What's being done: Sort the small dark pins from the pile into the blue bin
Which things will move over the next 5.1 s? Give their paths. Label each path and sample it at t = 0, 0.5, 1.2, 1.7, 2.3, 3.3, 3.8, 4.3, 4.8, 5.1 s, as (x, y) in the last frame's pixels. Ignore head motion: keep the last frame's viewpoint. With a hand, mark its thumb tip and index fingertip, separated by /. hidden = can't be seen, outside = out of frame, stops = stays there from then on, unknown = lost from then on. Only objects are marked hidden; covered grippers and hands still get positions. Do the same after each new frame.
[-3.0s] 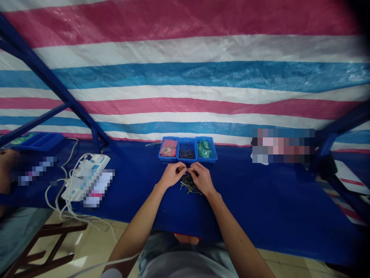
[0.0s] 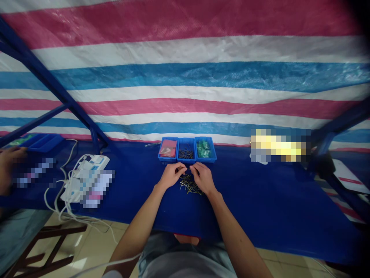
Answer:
small dark pin: (188, 168) (188, 168) (188, 168) (188, 167) (189, 166) (192, 156) hidden hidden hidden hidden
right hand: (192, 166)/(192, 173) (192, 166)/(192, 171) (192, 167)/(190, 168) (193, 167)/(191, 168) (193, 166)/(192, 167) (196, 158)/(192, 157) (192, 175)/(190, 175) (193, 175)/(192, 177) (196, 169)/(193, 170) (193, 170)/(191, 171)

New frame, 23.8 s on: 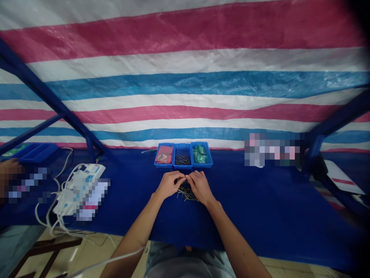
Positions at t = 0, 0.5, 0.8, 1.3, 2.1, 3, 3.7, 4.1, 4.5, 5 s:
small dark pin: (186, 176) (185, 175) (185, 176) (186, 176) (186, 176) (187, 177) (196, 169) (188, 158) hidden hidden
left hand: (186, 178)/(186, 180) (184, 177)/(184, 179) (184, 177)/(185, 179) (184, 177)/(185, 178) (185, 177)/(185, 178) (185, 176)/(186, 178) (182, 174)/(182, 176) stops
right hand: (187, 175)/(189, 184) (188, 176)/(184, 177) (188, 176)/(185, 178) (188, 175)/(187, 179) (188, 176)/(186, 178) (189, 174)/(195, 185) (199, 169)/(197, 171) (191, 159)/(188, 155) (200, 181)/(195, 181) (200, 179)/(198, 183)

